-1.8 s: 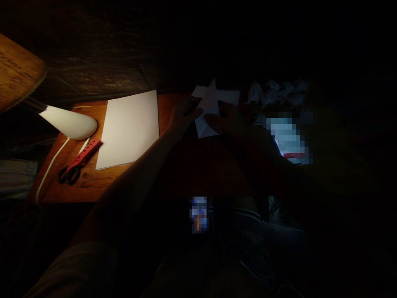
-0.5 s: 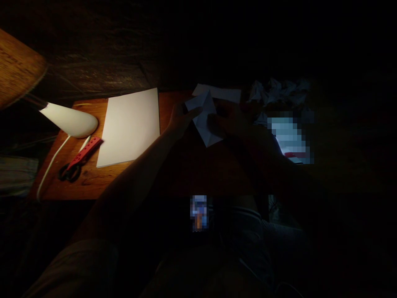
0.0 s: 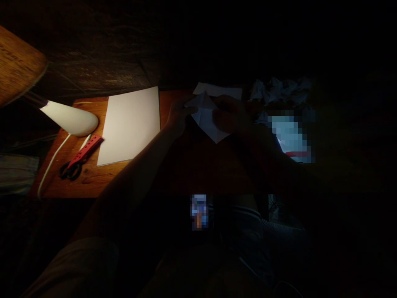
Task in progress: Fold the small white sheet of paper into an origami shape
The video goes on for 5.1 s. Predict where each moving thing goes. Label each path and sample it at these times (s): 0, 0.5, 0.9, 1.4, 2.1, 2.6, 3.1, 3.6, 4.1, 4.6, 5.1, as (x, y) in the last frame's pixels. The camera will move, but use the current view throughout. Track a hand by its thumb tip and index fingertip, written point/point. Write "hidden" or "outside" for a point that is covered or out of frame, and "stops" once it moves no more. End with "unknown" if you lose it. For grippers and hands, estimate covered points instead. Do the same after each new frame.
small white folded origami paper: (208, 117) (209, 121) (209, 123) (209, 128) (208, 128) (209, 126) (208, 124) (205, 122) (208, 117) (203, 117) (208, 108)
left hand: (199, 106)/(199, 102) (194, 103)/(196, 108) (193, 95)/(200, 103) (207, 117)/(202, 105) (208, 113)/(199, 113) (196, 95)/(192, 109) (190, 91)/(195, 101) (191, 92)/(196, 102) (200, 105)/(199, 105) (203, 103)/(196, 106) (206, 107)/(200, 108)
right hand: (206, 107)/(210, 109) (211, 106)/(212, 113) (204, 117)/(214, 112) (203, 116)/(212, 118) (204, 114)/(214, 119) (206, 109)/(216, 117) (206, 107)/(218, 118) (204, 117)/(213, 114) unknown

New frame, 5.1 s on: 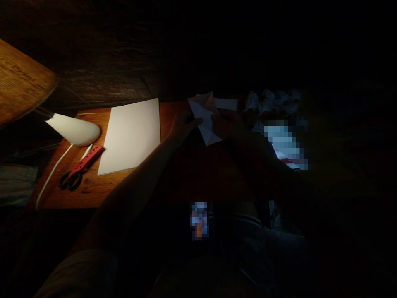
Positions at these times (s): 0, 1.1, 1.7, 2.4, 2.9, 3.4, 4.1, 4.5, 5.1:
small white folded origami paper: (206, 118) (207, 113) (205, 112) (205, 131) (204, 133) (205, 133) (207, 133) (206, 133) (204, 134)
left hand: (204, 117)/(199, 118) (203, 118)/(200, 114) (205, 119)/(199, 113) (206, 121)/(200, 123) (207, 122)/(197, 125) (205, 119)/(197, 124) (205, 120)/(194, 126) (200, 117)/(194, 126) (206, 124)/(197, 127)
right hand: (207, 114)/(212, 124) (214, 112)/(217, 116) (207, 119)/(207, 111) (204, 122)/(207, 123) (202, 120)/(208, 125) (203, 120)/(208, 124) (205, 116)/(213, 127) (206, 119)/(216, 128) (205, 120)/(212, 128)

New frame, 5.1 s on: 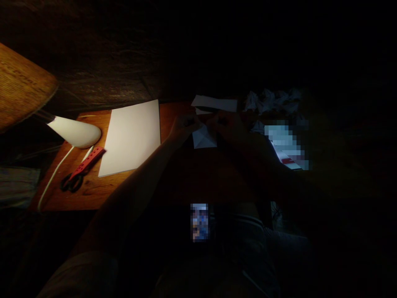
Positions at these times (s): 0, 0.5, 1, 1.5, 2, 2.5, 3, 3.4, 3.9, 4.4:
small white folded origami paper: (204, 135) (204, 131) (206, 132) (204, 138) (208, 128) (205, 124) (201, 114) (206, 117) (206, 117) (207, 114)
left hand: (206, 125)/(197, 128) (199, 119)/(190, 123) (201, 121)/(193, 127) (205, 126)/(200, 128) (200, 120)/(200, 118) (202, 122)/(200, 119) (199, 114)/(194, 118) (203, 117)/(195, 106) (200, 118)/(195, 110) (199, 120)/(195, 110)
right hand: (204, 121)/(212, 129) (208, 118)/(213, 124) (210, 120)/(214, 125) (205, 124)/(207, 128) (211, 116)/(215, 123) (210, 113)/(215, 123) unknown

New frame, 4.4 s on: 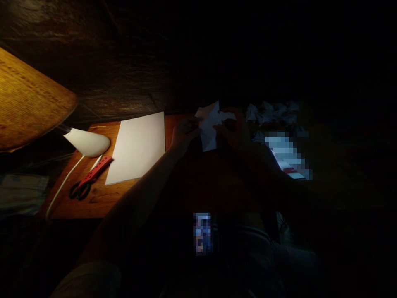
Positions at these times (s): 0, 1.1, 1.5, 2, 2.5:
small white folded origami paper: (210, 125) (210, 140) (208, 133) stops
left hand: (202, 131)/(198, 121) (204, 137)/(200, 124) (212, 142)/(208, 130) (204, 135)/(202, 130) (205, 139)/(203, 136)
right hand: (212, 126)/(220, 113) (218, 133)/(221, 130) (210, 143)/(208, 137) (215, 133)/(218, 133) (214, 135)/(215, 134)

